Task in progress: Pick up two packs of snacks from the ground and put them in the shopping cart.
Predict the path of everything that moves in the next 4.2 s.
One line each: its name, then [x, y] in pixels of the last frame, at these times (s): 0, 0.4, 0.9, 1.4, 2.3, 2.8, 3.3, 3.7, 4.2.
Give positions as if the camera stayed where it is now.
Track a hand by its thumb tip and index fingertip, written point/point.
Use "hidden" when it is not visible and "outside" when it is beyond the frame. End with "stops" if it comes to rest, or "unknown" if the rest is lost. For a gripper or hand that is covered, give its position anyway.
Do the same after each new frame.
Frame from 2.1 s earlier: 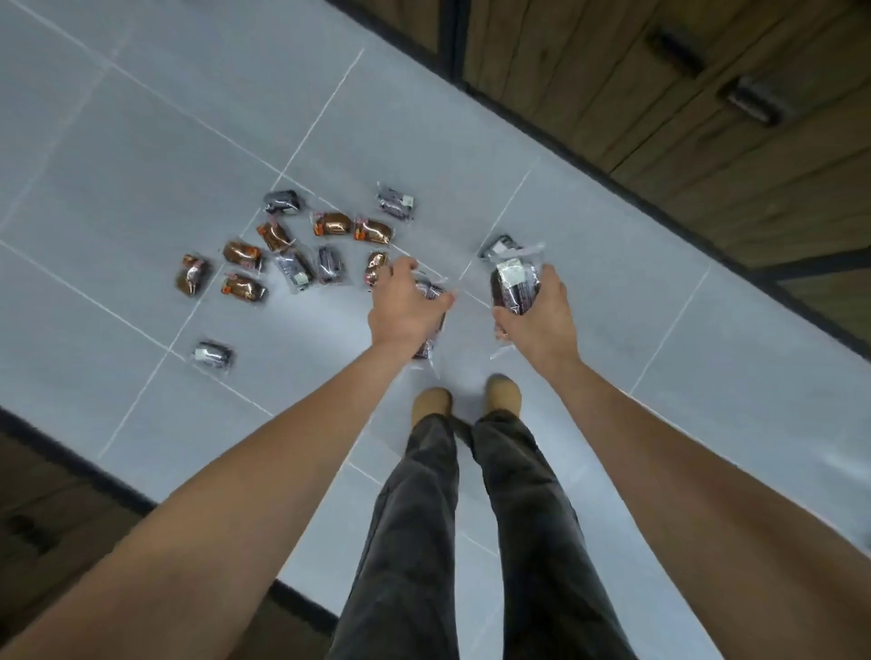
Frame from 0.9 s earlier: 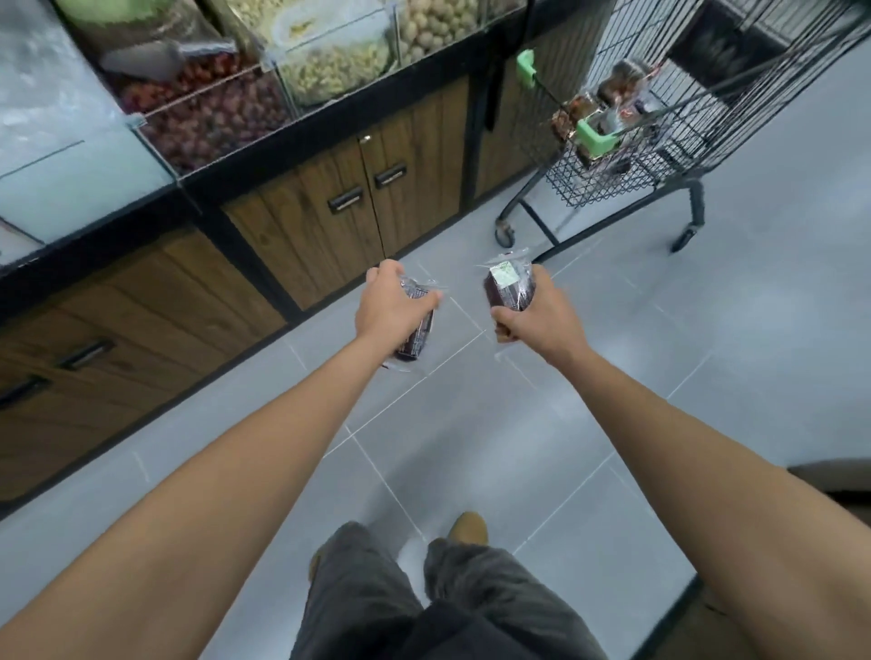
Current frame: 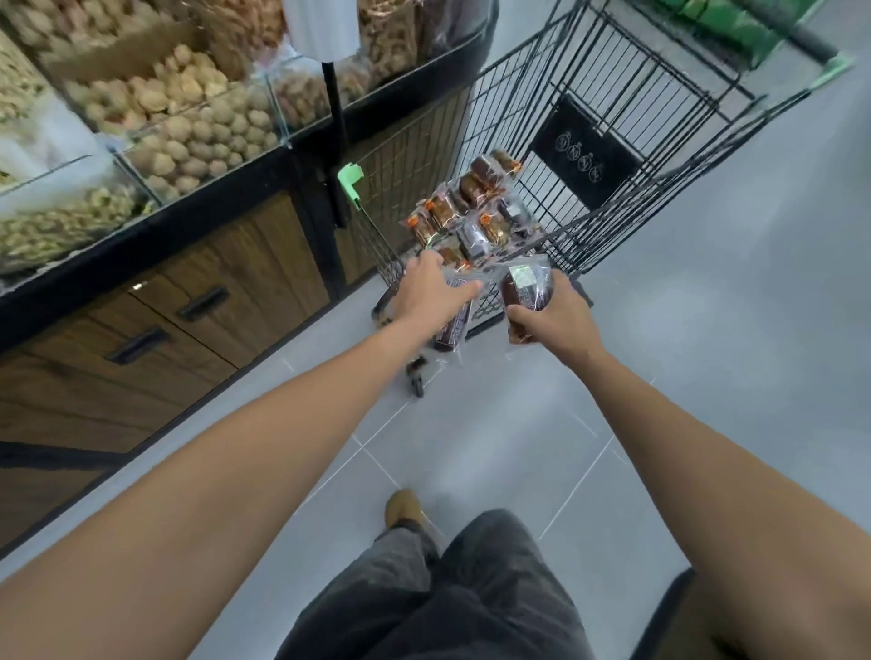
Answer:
dark snack pack: [453, 316] [470, 226] [481, 204] [468, 194] [465, 189] [465, 189] hidden hidden hidden
dark snack pack with label: [525, 291] [527, 179] [518, 175] [506, 192] [510, 204] [510, 204] hidden hidden hidden
left hand: [483, 279]/[445, 259] [487, 177]/[449, 180] [484, 157]/[458, 179] [469, 157]/[443, 172] [447, 191]/[414, 193] [359, 349]/[322, 356] outside outside unknown
right hand: [509, 308]/[533, 285] [514, 194]/[529, 176] [510, 184]/[520, 166] [496, 201]/[511, 188] [464, 194]/[463, 184] [378, 314]/[355, 290] outside outside unknown

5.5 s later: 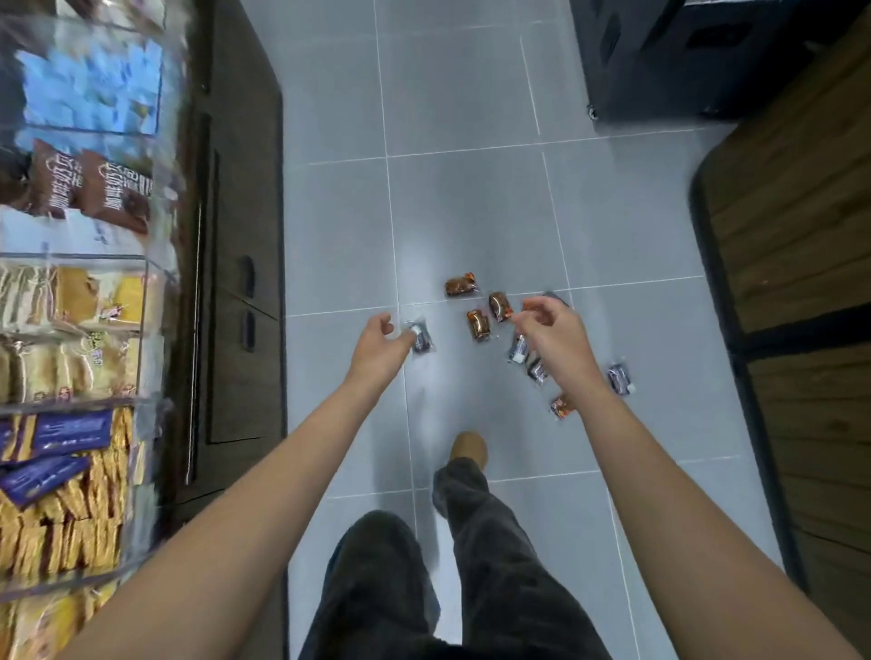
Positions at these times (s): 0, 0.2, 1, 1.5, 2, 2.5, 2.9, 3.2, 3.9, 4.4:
dark snack pack with label: [421, 337] [421, 337] [421, 337] [419, 331] [426, 320] [475, 270] [557, 254] [632, 325] outside outside
brown and orange snack pack: [478, 324] [478, 324] [478, 324] [474, 318] [471, 316] [533, 282] [632, 293] [699, 414] outside outside
left hand: [413, 330]/[390, 313] [419, 299]/[389, 288] [438, 327]/[408, 323] [429, 328]/[407, 325] [435, 321]/[415, 311] [488, 275]/[472, 257] [572, 263]/[545, 228] [638, 345]/[636, 289] outside outside
right hand: [515, 316]/[515, 302] [498, 287]/[494, 277] [466, 316]/[476, 309] [464, 322]/[483, 308] [459, 314]/[478, 305] [516, 277]/[550, 266] [615, 285]/[660, 286] [681, 398]/[729, 412] outside outside

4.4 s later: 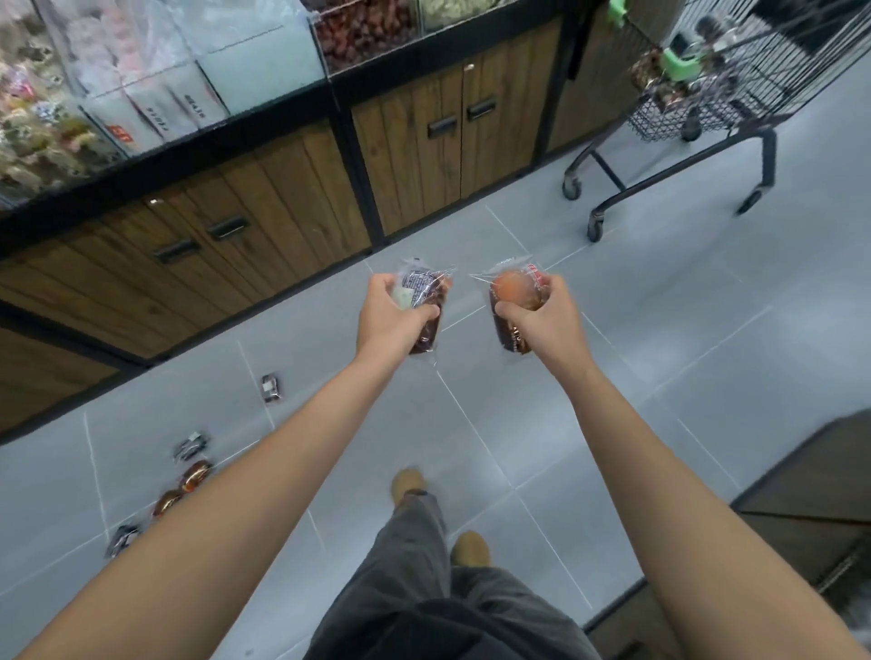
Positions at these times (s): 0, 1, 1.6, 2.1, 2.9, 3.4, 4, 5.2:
dark snack pack with label: [421, 301] [712, 90] outside outside outside [706, 21] stops
brown and orange snack pack: [516, 302] [794, 100] outside outside outside [757, 24] [775, 1] hidden
left hand: [435, 303]/[403, 278] [733, 83]/[703, 73] outside outside outside [725, 6]/[696, 15] outside [730, 82]/[703, 100]
right hand: [494, 302]/[526, 274] [777, 95]/[801, 91] outside outside outside [747, 25]/[751, 29] outside [720, 48]/[702, 53]

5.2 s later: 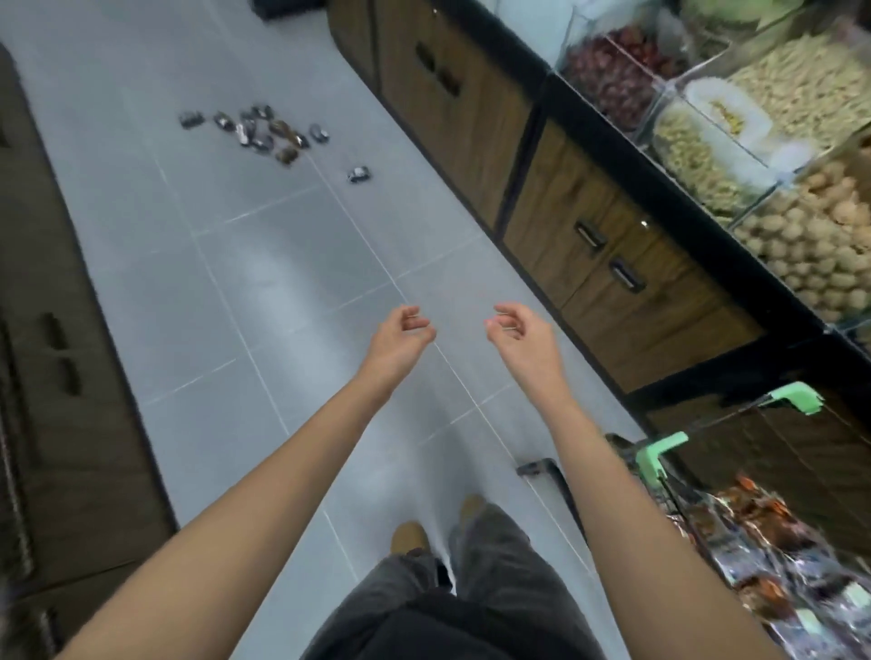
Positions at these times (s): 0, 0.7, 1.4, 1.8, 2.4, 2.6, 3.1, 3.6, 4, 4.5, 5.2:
dark snack pack: [263, 142] [263, 142] [263, 142] [263, 142] [263, 142] [263, 142] [263, 142] [266, 140] [261, 135] [246, 71] outside
brown and orange snack pack: [286, 155] [286, 155] [286, 155] [286, 155] [286, 155] [286, 155] [286, 155] [289, 155] [283, 150] [270, 86] [245, 10]
left hand: [431, 331]/[420, 312] [194, 143]/[185, 137] [80, 16]/[75, 18] outside outside outside [252, 96]/[247, 94] [270, 144]/[258, 131] [261, 137]/[256, 126] [245, 73]/[242, 60] outside
right hand: [490, 325]/[490, 310] [245, 134]/[245, 129] [118, 15]/[121, 14] outside outside outside [264, 96]/[274, 102] [281, 151]/[299, 158] [279, 146]/[291, 151] [264, 81]/[279, 88] [239, 3]/[254, 14]

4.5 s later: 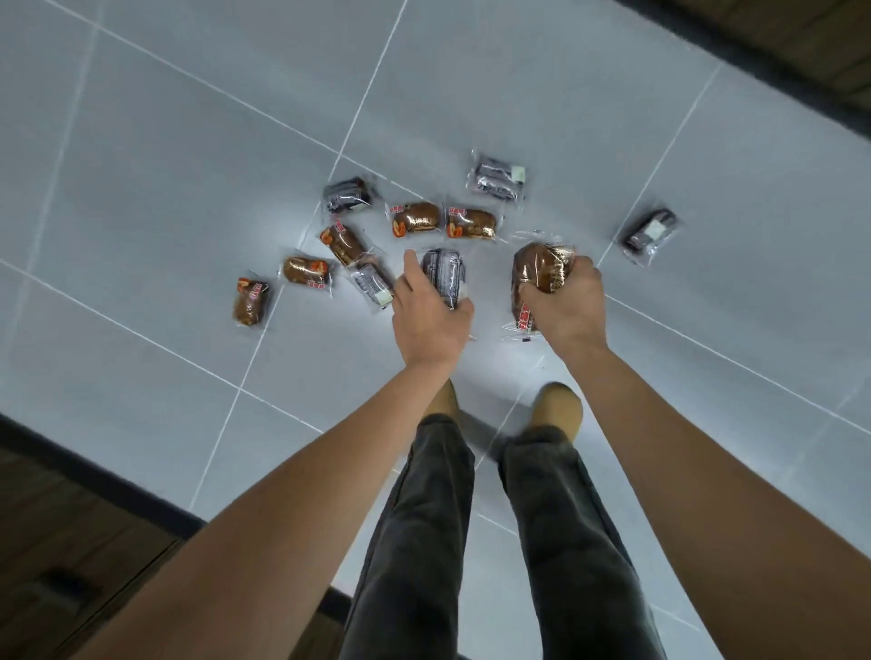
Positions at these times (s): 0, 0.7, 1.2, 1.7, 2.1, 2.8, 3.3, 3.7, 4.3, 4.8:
dark snack pack: [444, 276] outside hidden hidden hidden hidden hidden hidden outside outside
brown and orange snack pack: [539, 278] outside hidden hidden hidden hidden hidden hidden outside outside
left hand: [466, 298]/[407, 248] outside unknown
right hand: [526, 282]/[559, 264] outside unknown

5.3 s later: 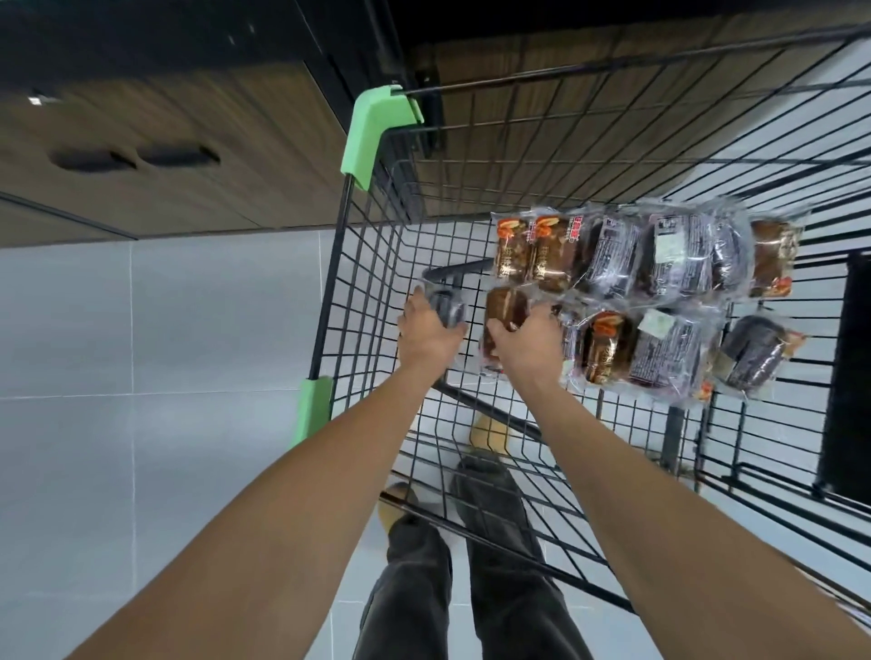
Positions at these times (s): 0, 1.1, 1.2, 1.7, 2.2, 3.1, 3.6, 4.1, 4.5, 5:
brown and orange snack pack: [506, 316] [416, 338] [416, 338] hidden hidden hidden hidden hidden hidden hidden
left hand: [466, 324]/[415, 287] [32, 408]/[33, 366] outside outside outside outside outside outside outside outside
right hand: [488, 317]/[523, 313] [99, 373]/[101, 345] outside outside outside outside outside outside outside outside

